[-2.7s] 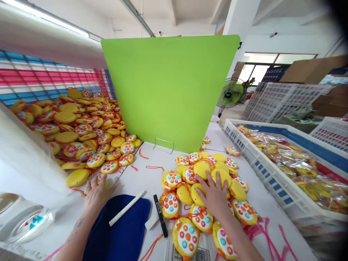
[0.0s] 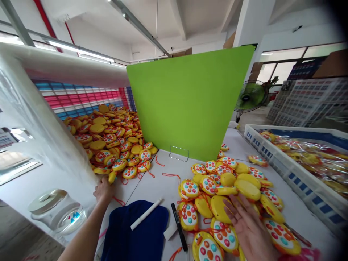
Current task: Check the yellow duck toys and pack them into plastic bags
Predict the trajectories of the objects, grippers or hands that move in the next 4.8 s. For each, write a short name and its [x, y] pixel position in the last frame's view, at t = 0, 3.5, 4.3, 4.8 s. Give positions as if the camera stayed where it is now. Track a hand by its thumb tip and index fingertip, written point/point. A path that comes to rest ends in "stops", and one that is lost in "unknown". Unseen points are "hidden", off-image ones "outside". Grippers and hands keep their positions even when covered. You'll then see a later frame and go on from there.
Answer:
yellow duck toy: hidden [204, 219] [224, 185] [224, 185]
yellow duck toy: hidden [122, 189] [144, 184] [205, 228]
left hand: [114, 180]/[108, 178] [189, 225]/[181, 195] [149, 186]/[144, 177] [195, 225]/[190, 202]
right hand: [239, 205]/[239, 193] [211, 214]/[211, 197] [219, 203]/[213, 190] unknown

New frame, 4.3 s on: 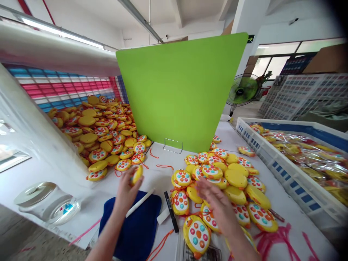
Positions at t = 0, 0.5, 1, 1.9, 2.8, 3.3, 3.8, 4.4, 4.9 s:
yellow duck toy: [136, 175] [192, 210] [190, 213] [229, 220] [239, 257] [211, 224] [211, 224] [211, 224] [207, 220]
yellow duck toy: [196, 234] [196, 234] [196, 234] [196, 234] [201, 235] [173, 189] [172, 212] stops
black marker: [171, 211] [171, 211] [171, 211] [181, 209] [138, 195] stops
clear printed plastic bag: hidden hidden hidden outside outside outside outside outside [208, 260]
left hand: [142, 177]/[137, 168] [185, 209]/[181, 190] [198, 233]/[183, 193] [172, 214]/[175, 207] [205, 253]/[208, 226] [180, 204]/[185, 196] outside/[207, 246] [204, 245]/[203, 241] [208, 246]/[207, 245]

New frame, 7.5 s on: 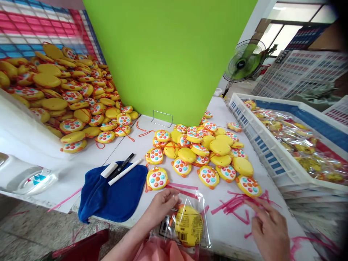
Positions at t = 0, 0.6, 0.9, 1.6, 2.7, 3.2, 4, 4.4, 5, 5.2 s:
yellow duck toy: [189, 225] [186, 222] [188, 220] [184, 221] [189, 220] [334, 148] hidden hidden hidden hidden
yellow duck toy: [208, 175] [208, 175] [208, 175] [208, 175] [208, 175] [208, 175] [207, 195] [183, 195] [184, 200] [184, 201]
clear printed plastic bag: [189, 221] [185, 218] [187, 220] [184, 218] [188, 219] [333, 147] hidden hidden hidden hidden
pink peel-off strip: hidden hidden hidden hidden hidden hidden hidden [198, 225] [203, 216] [203, 218]
left hand: [179, 196]/[179, 196] [177, 199]/[179, 195] [175, 201]/[178, 204] [177, 202]/[172, 195] [173, 195]/[166, 207] [181, 207]/[182, 198] [186, 200]/[186, 190] [185, 201]/[186, 201] stops
right hand: [254, 214]/[246, 203] [201, 200]/[199, 201] [206, 202]/[203, 202] [200, 200]/[194, 191] [205, 198]/[200, 191] [223, 178]/[227, 164] [212, 199]/[205, 182] [187, 187]/[180, 180] [210, 208]/[209, 208] [231, 212]/[227, 212]

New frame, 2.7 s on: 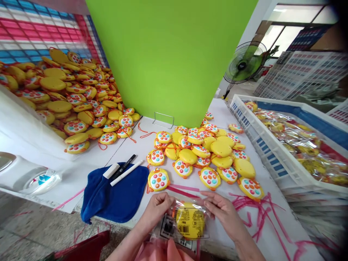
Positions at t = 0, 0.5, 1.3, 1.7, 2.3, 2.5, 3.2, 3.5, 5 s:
yellow duck toy: [190, 220] [336, 150] hidden hidden hidden hidden hidden hidden hidden
yellow duck toy: [209, 178] [209, 178] [208, 197] [184, 196] [186, 201] [185, 202] [186, 202] [186, 201] [183, 221]
clear printed plastic bag: [189, 220] [336, 149] hidden hidden hidden hidden hidden hidden hidden
clear printed plastic bag: hidden [185, 227] [184, 226] [185, 227] [186, 227] [185, 228] [186, 226] [186, 226] [183, 217]
pink peel-off strip: hidden hidden hidden [199, 226] [204, 217] [204, 219] [234, 231] hidden hidden
left hand: [175, 196]/[168, 207] [182, 208]/[183, 199] [187, 202]/[187, 192] [186, 202]/[187, 202] [185, 199]/[187, 200] [185, 200]/[186, 202] [185, 199]/[186, 201] [184, 199]/[185, 200] [178, 194]/[177, 199]
right hand: [207, 200]/[201, 192] [224, 179]/[228, 166] [213, 201]/[207, 183] [188, 188]/[181, 181] [211, 210]/[210, 209] [232, 214]/[229, 214] [249, 237]/[245, 236] [293, 233]/[282, 224] [199, 201]/[192, 198]

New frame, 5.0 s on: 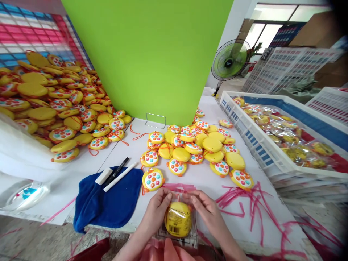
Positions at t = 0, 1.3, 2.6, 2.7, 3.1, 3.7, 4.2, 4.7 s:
yellow duck toy: [178, 219] [179, 215] [181, 215] [181, 216] [183, 214] [186, 212] [322, 149] [322, 149]
clear printed plastic bag: [178, 215] [180, 210] [182, 211] [182, 212] [183, 214] [186, 211] [322, 149] [322, 149]
left hand: [172, 193]/[173, 198] [172, 191]/[175, 191] [174, 196]/[175, 193] [174, 196]/[176, 193] [172, 198]/[177, 196] [170, 191]/[170, 203] [172, 194]/[173, 199] [173, 195]/[174, 200]
right hand: [193, 197]/[186, 195] [256, 225]/[249, 218] [212, 193]/[208, 193] [198, 195]/[195, 192] [203, 198]/[199, 196] [202, 197]/[203, 203] [241, 201]/[237, 188] [288, 205]/[288, 193]

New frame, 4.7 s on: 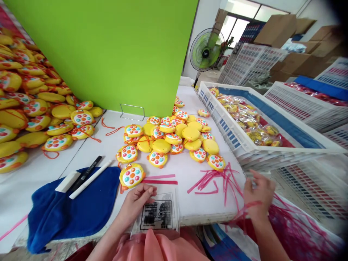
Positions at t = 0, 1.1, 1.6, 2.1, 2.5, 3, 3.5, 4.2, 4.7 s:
yellow duck toy: [216, 162] [200, 164] [185, 184] [175, 175] [173, 173] [161, 192] [163, 216] [164, 215] [164, 211]
clear printed plastic bag: [157, 214] [157, 214] [157, 214] [160, 214] [160, 215] [158, 220] [158, 217] [158, 222] [159, 214]
pink peel-off strip: hidden hidden hidden hidden hidden hidden [165, 184] [156, 185] [183, 181]
left hand: [153, 188]/[155, 192] [161, 190]/[159, 189] [160, 188]/[159, 188] [159, 189]/[160, 184] [162, 192]/[166, 191] [159, 190]/[159, 191] [163, 190]/[163, 193] [157, 188]/[161, 189] [154, 186]/[159, 185]
right hand: [248, 177]/[248, 168] [201, 165]/[199, 155] [188, 193]/[181, 178] [179, 180]/[175, 167] [175, 175]/[173, 162] [165, 175]/[160, 172] [171, 177]/[167, 172] [167, 185]/[157, 178] [196, 180]/[193, 180]

